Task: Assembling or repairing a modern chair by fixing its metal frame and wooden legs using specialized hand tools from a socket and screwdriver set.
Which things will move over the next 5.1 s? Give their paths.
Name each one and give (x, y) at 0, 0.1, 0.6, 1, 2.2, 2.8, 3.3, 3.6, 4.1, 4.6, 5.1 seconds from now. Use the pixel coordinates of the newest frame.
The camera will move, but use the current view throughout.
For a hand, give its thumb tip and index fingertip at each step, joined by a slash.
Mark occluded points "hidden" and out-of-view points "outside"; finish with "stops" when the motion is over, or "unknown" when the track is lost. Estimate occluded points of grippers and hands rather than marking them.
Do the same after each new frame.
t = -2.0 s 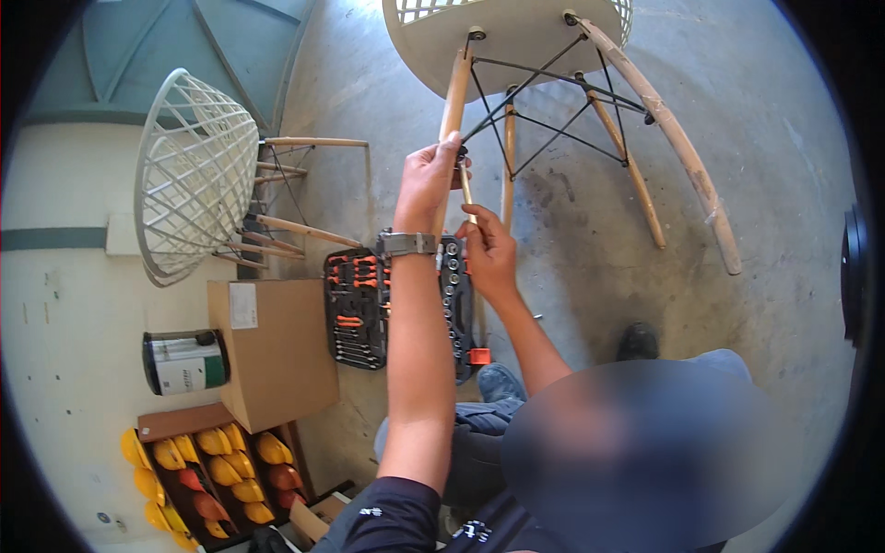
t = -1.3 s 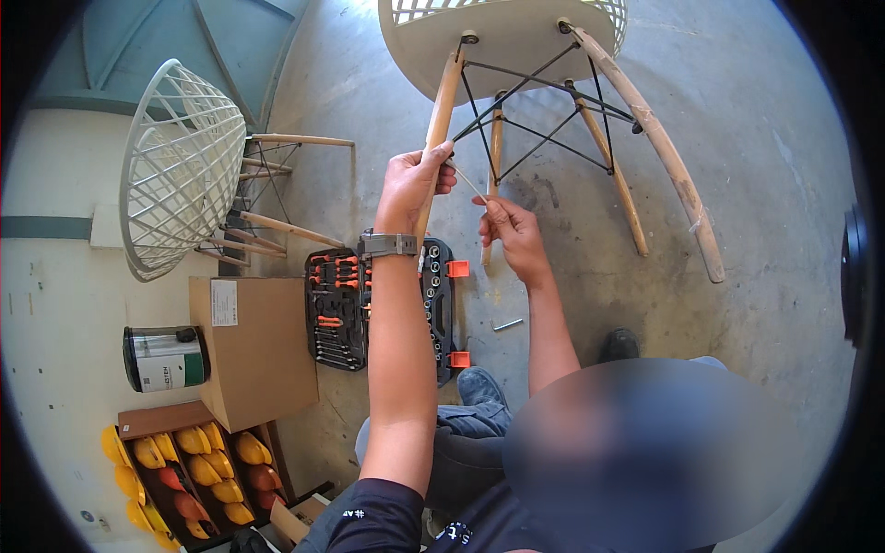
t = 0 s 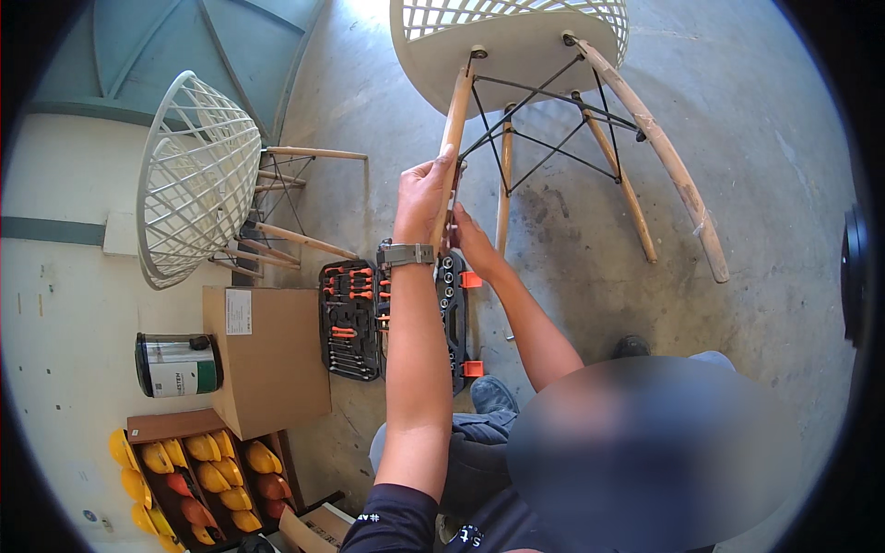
silver combination wrench: (454, 198) (457, 204) (482, 139) (510, 185) (544, 267) stops
right hand: (458, 202)/(442, 231) (455, 211)/(444, 240) (513, 102)/(504, 104) (548, 162)/(535, 172) (464, 157)/(454, 175) (466, 159)/(457, 172) stops

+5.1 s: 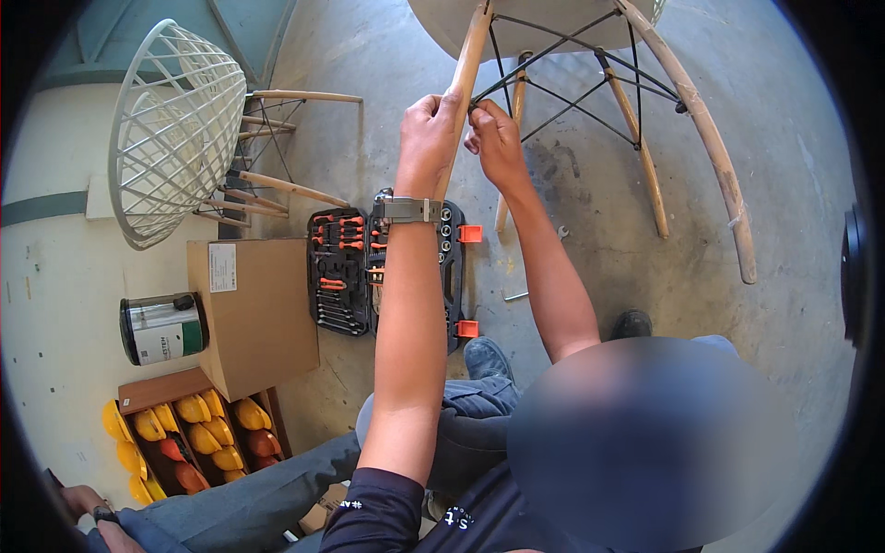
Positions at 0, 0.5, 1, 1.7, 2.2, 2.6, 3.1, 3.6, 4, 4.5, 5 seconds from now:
left hand: (455, 87)/(458, 113) (457, 89)/(459, 112) (472, 92)/(476, 114) (457, 86)/(465, 110) (462, 84)/(463, 113) (456, 84)/(457, 111) (455, 88)/(457, 113) (463, 88)/(465, 113) (457, 85)/(464, 110) (458, 87)/(459, 112) (455, 88)/(457, 111)
right hand: (477, 110)/(469, 125) (480, 111)/(470, 126) (499, 111)/(480, 120) (481, 106)/(476, 126) (482, 105)/(470, 123) (480, 102)/(471, 123) (475, 107)/(467, 126) (487, 104)/(476, 124) (483, 105)/(465, 120) stops

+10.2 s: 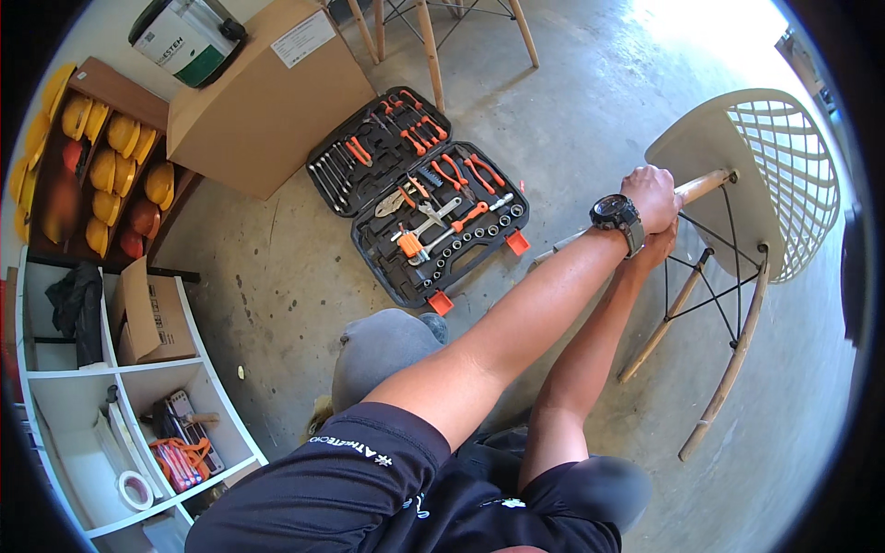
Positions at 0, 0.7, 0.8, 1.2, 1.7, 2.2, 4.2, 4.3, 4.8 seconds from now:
left hand: (682, 200)/(659, 196) (683, 200)/(660, 197) (683, 200)/(660, 196) (677, 194)/(654, 191) (681, 198)/(656, 196) (686, 199)/(660, 195) (424, 291)/(421, 289) stops
right hand: (674, 216)/(658, 203) (676, 217)/(663, 203) (676, 216)/(663, 201) (675, 216)/(657, 209) (676, 217)/(657, 207) (681, 214)/(665, 199) (515, 279)/(524, 286) (479, 254)/(489, 252) (459, 255)/(465, 246)

